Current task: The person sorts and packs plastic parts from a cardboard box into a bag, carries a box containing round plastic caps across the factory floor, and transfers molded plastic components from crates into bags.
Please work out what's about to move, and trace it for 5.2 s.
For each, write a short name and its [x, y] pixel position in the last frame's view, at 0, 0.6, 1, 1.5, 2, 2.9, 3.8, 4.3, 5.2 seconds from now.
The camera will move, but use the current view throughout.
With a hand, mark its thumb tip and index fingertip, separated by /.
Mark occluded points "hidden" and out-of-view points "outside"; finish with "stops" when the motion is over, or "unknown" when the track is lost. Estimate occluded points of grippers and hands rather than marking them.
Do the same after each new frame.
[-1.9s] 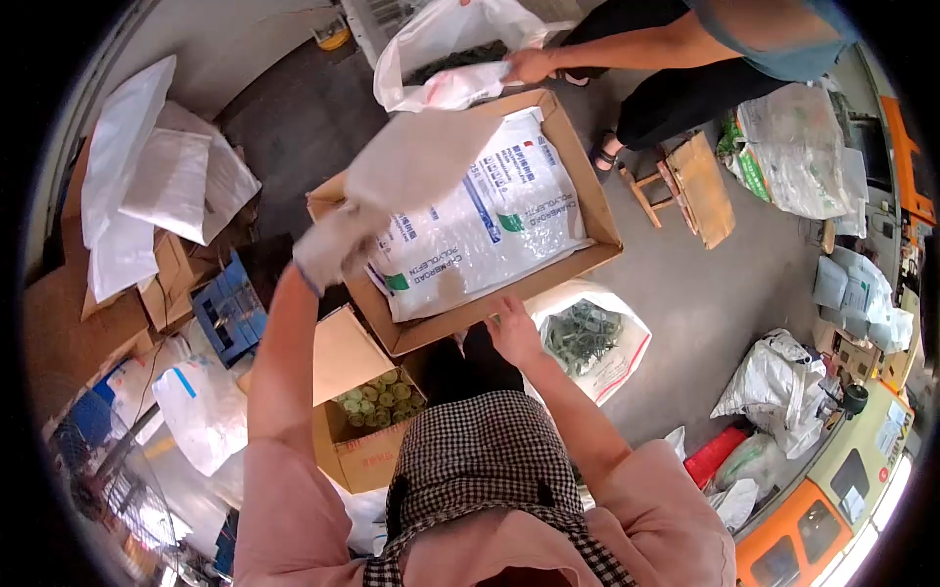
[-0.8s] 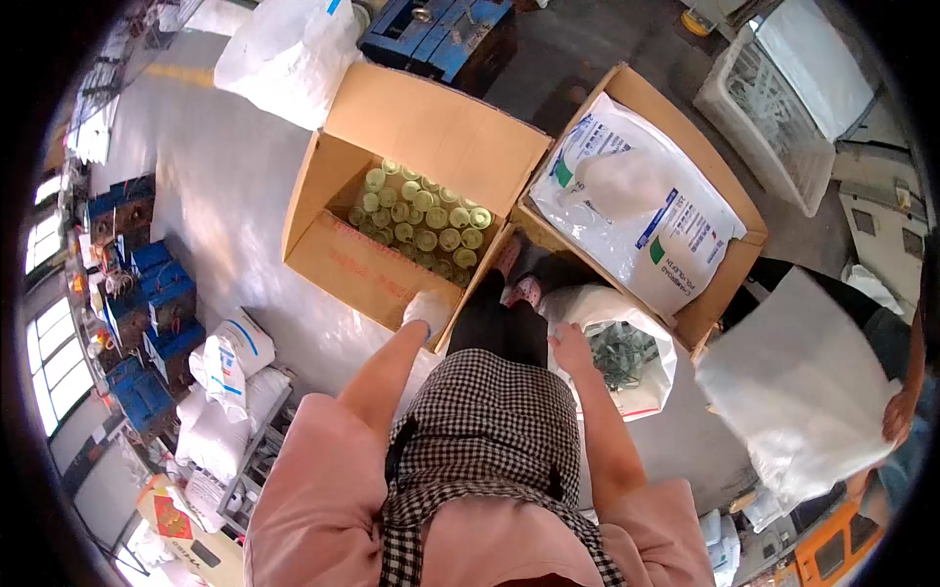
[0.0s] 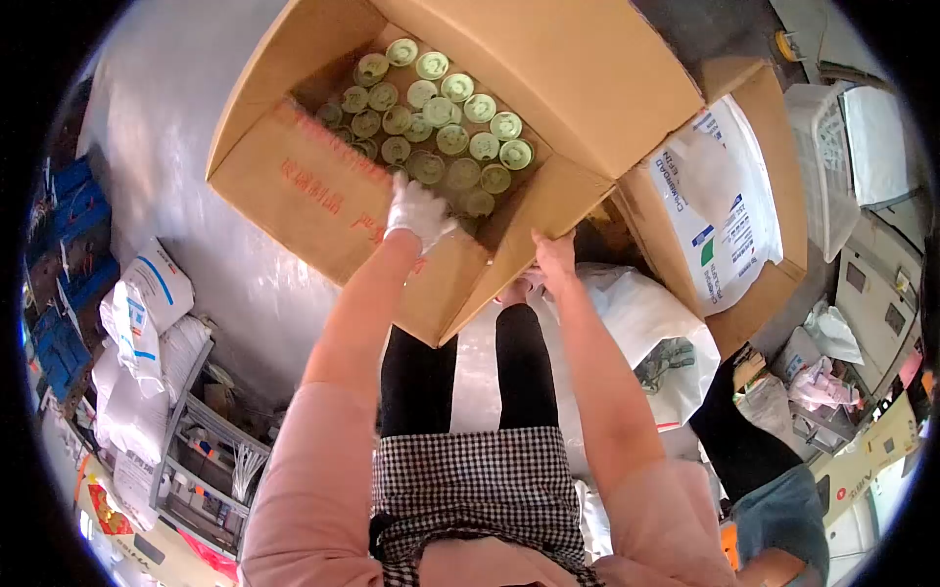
large cardboard box of green caps: [438, 139] [367, 163] [251, 289] [129, 454] hidden hidden hidden hidden hidden
left hand: [454, 223]/[432, 210] [341, 319]/[330, 322] [313, 425]/[315, 416] [278, 530]/[278, 513] [267, 566]/[275, 546] outside/[233, 567] [227, 540]/[236, 516] [233, 537]/[244, 507] [236, 546]/[248, 522]
right hand: [532, 230]/[562, 226] [470, 311]/[493, 281] [485, 318]/[659, 216] unknown

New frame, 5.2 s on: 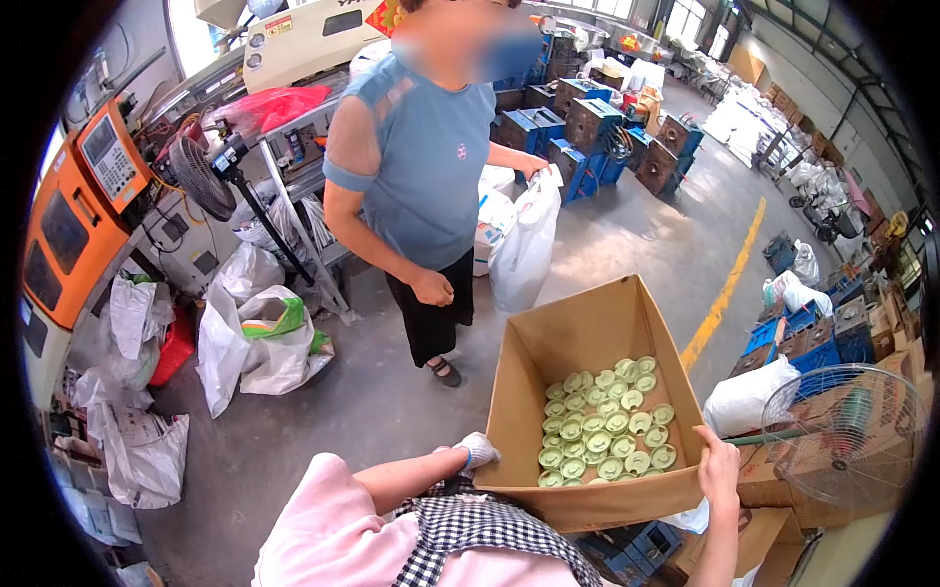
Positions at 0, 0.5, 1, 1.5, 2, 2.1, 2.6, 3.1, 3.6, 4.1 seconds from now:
large cardboard box of green caps: [590, 406] [590, 408] [589, 410] [588, 411] [588, 411] [587, 412] [598, 410] [614, 405] [613, 429] [608, 430]
left hand: [500, 460]/[489, 456] [498, 462]/[491, 455] [498, 463]/[488, 459] [498, 463]/[486, 460] [495, 465]/[486, 458] [496, 465]/[487, 457] [496, 464]/[493, 453] [513, 454]/[518, 452] [520, 475]/[515, 472] [503, 483]/[501, 475]
right hand: [710, 450]/[700, 432] [709, 456]/[701, 436] [708, 464]/[700, 444] [708, 464]/[699, 446] [706, 464]/[697, 444] [706, 464]/[697, 444] [703, 451]/[695, 431] [714, 421]/[702, 411] [718, 440]/[708, 428] [717, 459]/[709, 449]

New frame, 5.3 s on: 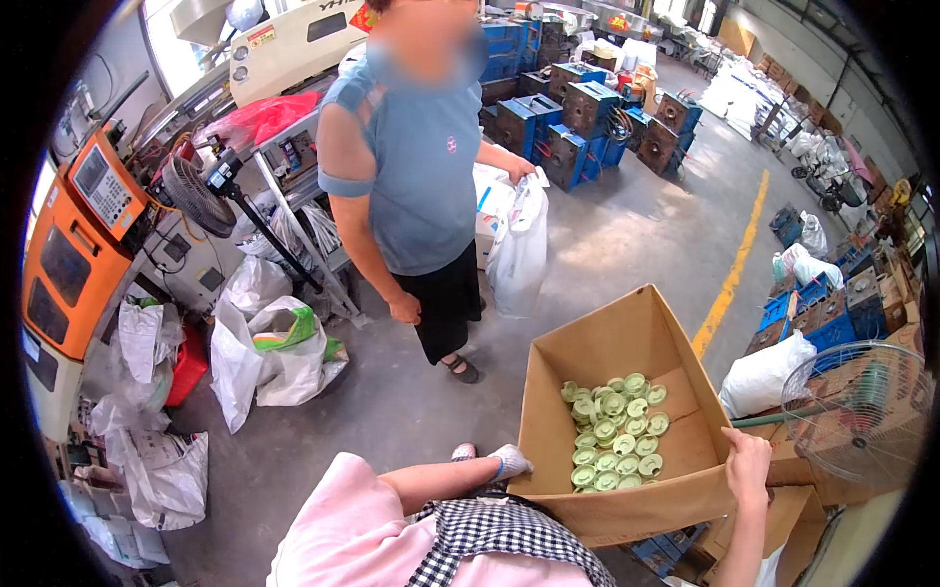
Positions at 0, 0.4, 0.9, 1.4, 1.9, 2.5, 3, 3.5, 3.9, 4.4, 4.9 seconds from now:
left hand: [533, 472]/[524, 466] [530, 474]/[520, 470] [531, 472]/[523, 466] [534, 472]/[528, 465] [532, 468]/[524, 466] [527, 470]/[521, 466] [531, 465]/[526, 461] [531, 461]/[523, 460] [532, 456]/[524, 455] [528, 449]/[523, 449] [520, 448]/[523, 447]
right hand: [736, 443]/[729, 432] [736, 450]/[727, 439] [735, 453]/[728, 443] [735, 449]/[727, 439] [735, 450]/[726, 437] [733, 458]/[725, 439] [730, 462]/[726, 441] [733, 461]/[724, 442] [732, 456]/[726, 440] [727, 459]/[721, 436] [699, 486]/[699, 462]

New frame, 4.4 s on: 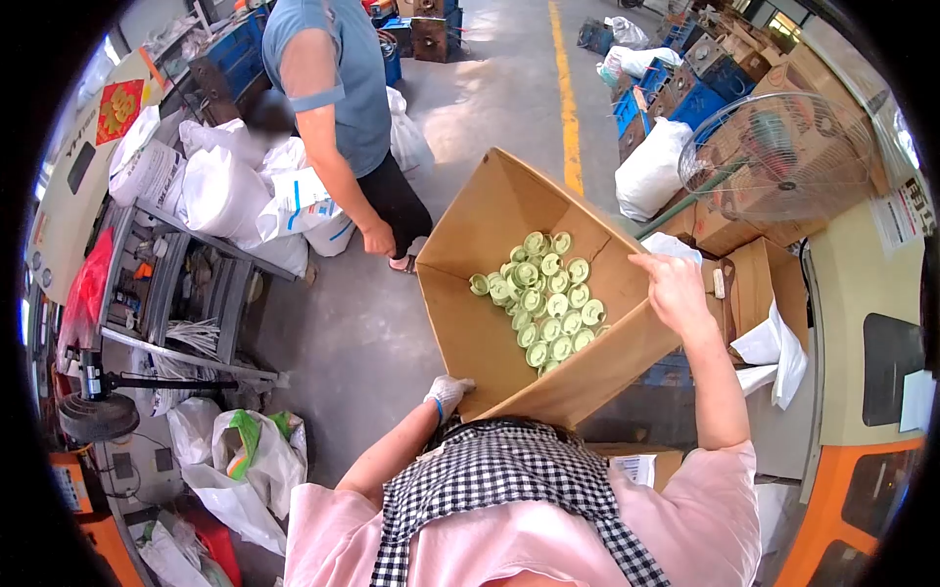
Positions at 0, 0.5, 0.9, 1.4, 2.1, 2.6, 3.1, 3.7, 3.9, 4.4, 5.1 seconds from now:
large cardboard box of green caps: [536, 291] [535, 304] [540, 278] [565, 215] [552, 154] [566, 115] [581, 96] [588, 53] [594, 44] [602, 24] [601, 5]
left hand: [476, 382]/[473, 384] [470, 387]/[472, 383] [471, 366]/[473, 357] [494, 294]/[494, 293] [490, 209]/[492, 213] [498, 157]/[501, 162] [519, 125]/[520, 130] [541, 76]/[541, 80] [544, 66]/[543, 69] [564, 37]/[562, 38] [568, 19]/[568, 20]
right hand: [658, 274]/[637, 257] [650, 317]/[632, 295] [640, 276]/[626, 257] [638, 187]/[624, 176] [630, 137]/[621, 131] [627, 107]/[621, 103] [635, 90]/[630, 86] [625, 45]/[622, 43] [627, 32]/[624, 29] [625, 16]/[623, 15] outside

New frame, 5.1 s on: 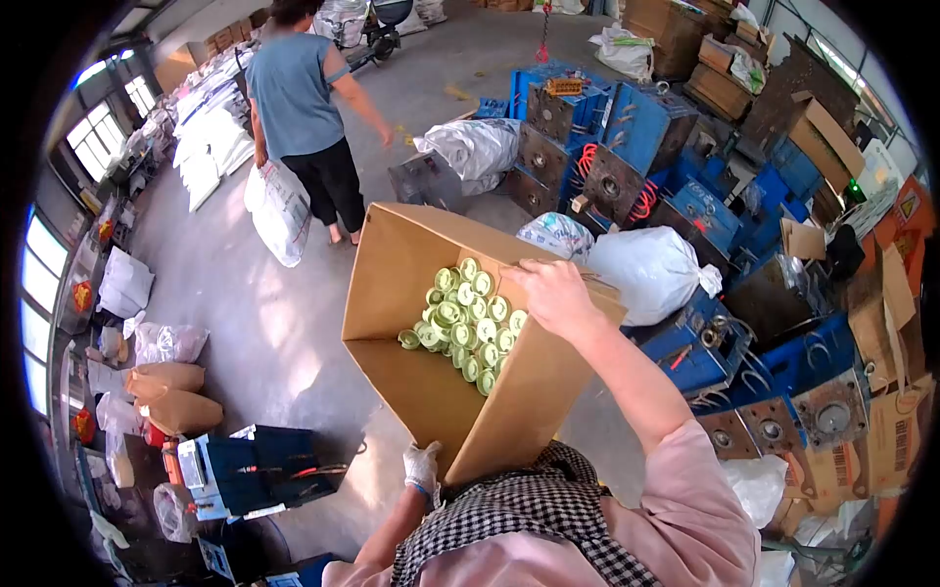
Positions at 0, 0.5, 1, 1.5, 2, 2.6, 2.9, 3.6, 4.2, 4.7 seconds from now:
large cardboard box of green caps: [467, 335] [424, 195] [414, 123] [458, 90] [469, 109] [465, 100] [464, 97] [468, 90] [472, 87] [479, 94]
left hand: [438, 443]/[435, 435] [379, 271]/[378, 261] [356, 153]/[358, 150] [400, 80]/[402, 78] [409, 107]/[409, 104] [411, 82]/[403, 88] [418, 81]/[412, 85] [427, 74]/[418, 84] [437, 64]/[430, 81] [443, 87]/[443, 91]
right hand: [527, 285]/[514, 274] [484, 132]/[468, 119] [462, 85]/[458, 81] [486, 86]/[484, 82] [475, 97]/[480, 94] [468, 96]/[478, 95] [455, 98]/[464, 96] [469, 75]/[483, 70] [462, 72]/[479, 61] [474, 94]/[487, 95]

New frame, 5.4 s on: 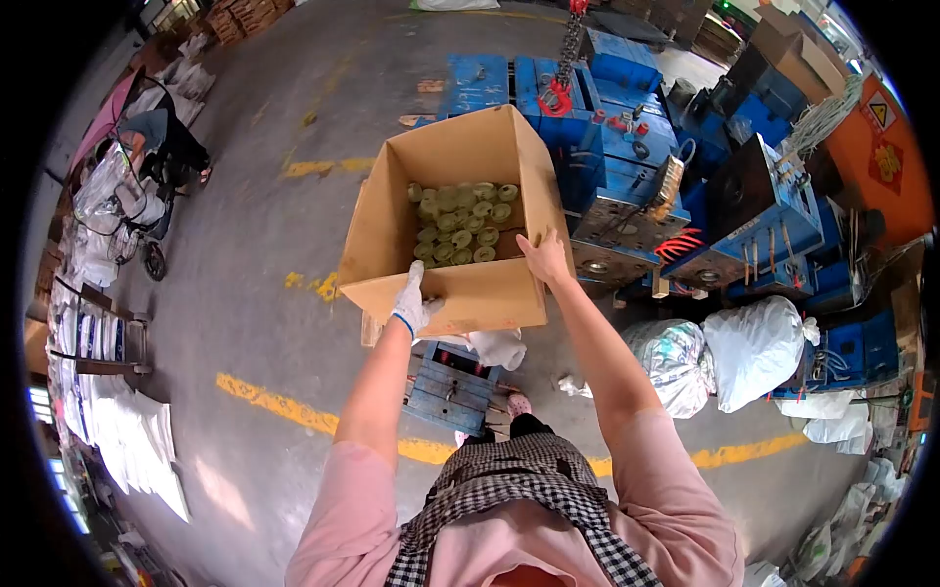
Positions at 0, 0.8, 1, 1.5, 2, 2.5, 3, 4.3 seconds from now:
left hand: [417, 262]/[426, 276] [435, 404]/[429, 405] [446, 441]/[435, 437] [571, 472]/[570, 468] [667, 465]/[665, 459] [803, 509]/[800, 508] [801, 490]/[799, 484] [864, 480]/[863, 478]
right hand: [518, 235]/[553, 226] [578, 439]/[589, 427] [583, 521]/[591, 518] [582, 580]/[579, 579] [704, 570]/[703, 567] outside [802, 558]/[801, 558] [815, 540]/[813, 540]

